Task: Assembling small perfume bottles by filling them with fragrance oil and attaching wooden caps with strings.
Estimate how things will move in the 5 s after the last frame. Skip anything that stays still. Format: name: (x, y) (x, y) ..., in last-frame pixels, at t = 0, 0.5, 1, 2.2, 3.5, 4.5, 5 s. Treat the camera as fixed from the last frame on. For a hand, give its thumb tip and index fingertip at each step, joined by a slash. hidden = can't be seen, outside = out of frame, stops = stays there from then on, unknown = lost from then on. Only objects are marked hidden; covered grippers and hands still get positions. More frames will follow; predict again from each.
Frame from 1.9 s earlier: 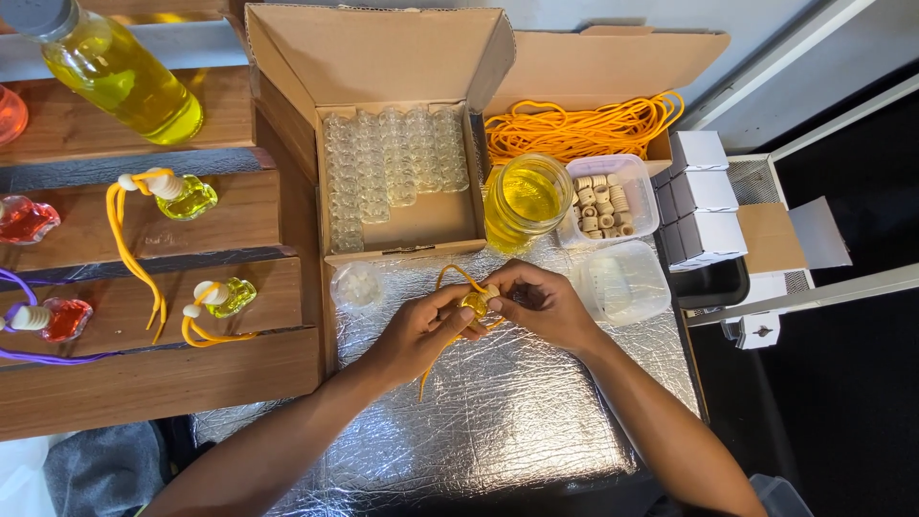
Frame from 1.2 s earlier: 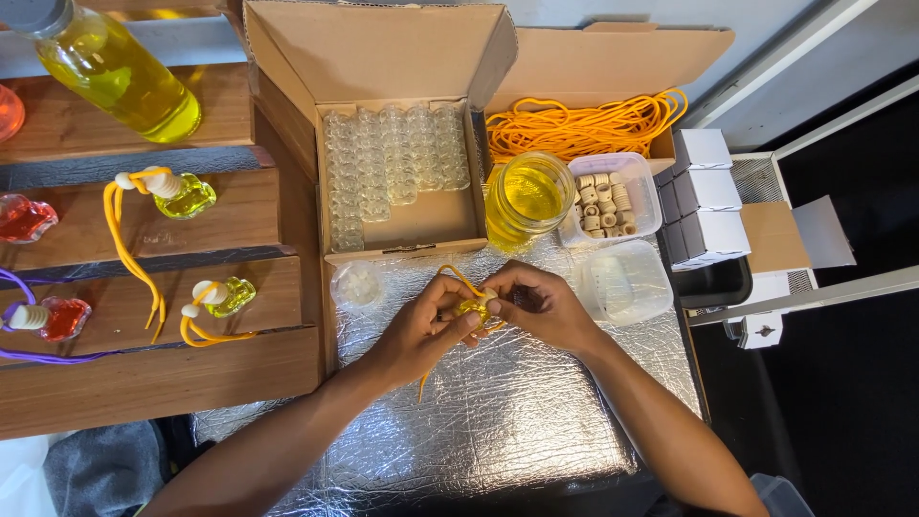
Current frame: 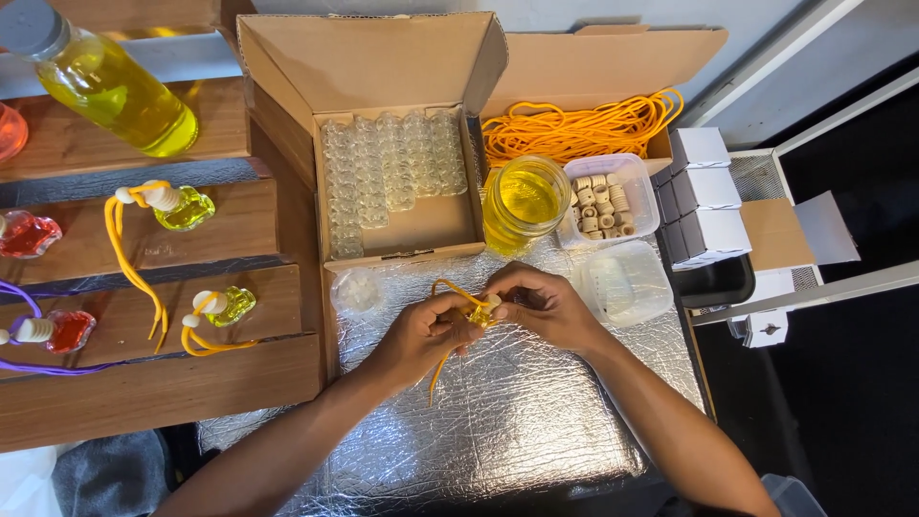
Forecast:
small yellow perfume bottle with wooden cap: (481, 312) (478, 317) (478, 316) (469, 307) (472, 282) stops
orange hanging cord: (452, 290) (449, 297) (450, 294) (482, 326) (468, 329) (446, 314) (442, 316)
left hand: (482, 332)/(482, 314) (484, 342)/(489, 312) (488, 340)/(483, 312) (464, 314)/(481, 300) (444, 312)/(467, 280) (422, 383)/(433, 390) (408, 391)/(423, 393)
right hand: (488, 311)/(479, 294) (487, 312)/(466, 293) (484, 315)/(476, 305) (489, 310)/(471, 285) (476, 305)/(491, 304) (458, 351)/(480, 344) (474, 351)/(476, 349)

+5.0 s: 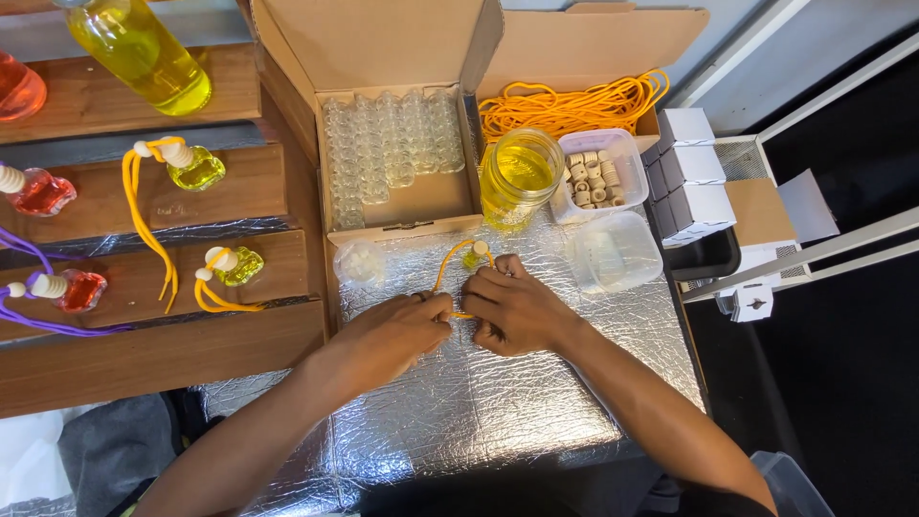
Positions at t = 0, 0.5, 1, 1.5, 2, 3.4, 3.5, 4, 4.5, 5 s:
orange hanging cord: (444, 284) (440, 282) (434, 275) (435, 275) (440, 258) (465, 294) stops
left hand: (412, 357)/(427, 356) (386, 319)/(423, 331) (374, 326)/(409, 326) (379, 340)/(406, 332) (407, 315)/(426, 300) (471, 295)/(476, 300) (470, 295)/(477, 300) (471, 299)/(479, 305) (471, 298)/(477, 300) (475, 306)/(482, 307)
right hand: (475, 317)/(477, 315) (475, 320)/(476, 317) (457, 324)/(469, 317) (453, 315)/(468, 315) (473, 300)/(484, 300) (474, 303)/(477, 285) (474, 300)/(474, 288) (475, 299)/(474, 286) (478, 300)/(472, 291) (483, 295)/(481, 296)

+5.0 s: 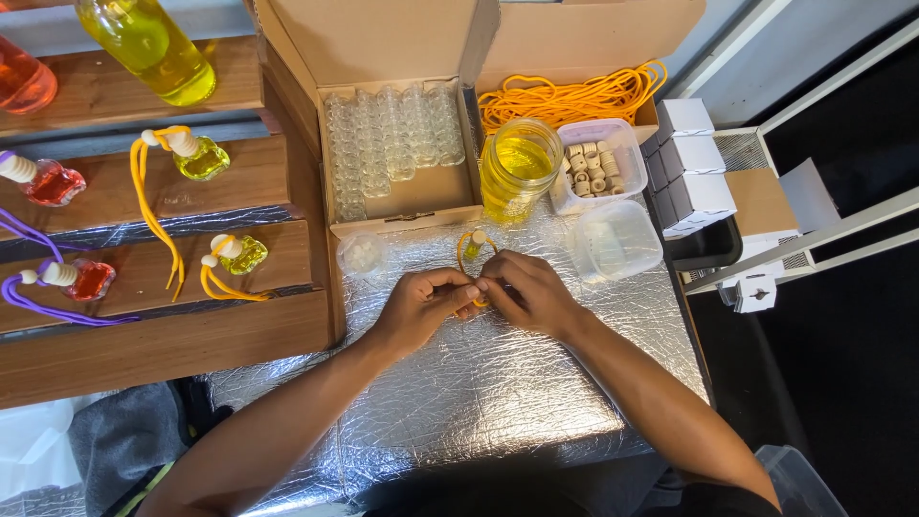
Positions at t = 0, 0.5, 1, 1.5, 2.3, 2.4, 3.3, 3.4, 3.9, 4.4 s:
small wooden bead: hidden hidden hidden hidden hidden hidden hidden hidden (517, 254) (498, 250)
right hand: (483, 282)/(482, 283) (480, 283)/(490, 295) (480, 288)/(488, 292) (490, 284)/(494, 283) (562, 244)/(561, 248) (590, 219)/(587, 228) (571, 182)/(568, 181) (579, 164)/(577, 163) (525, 246)/(520, 229) (505, 254)/(493, 241)

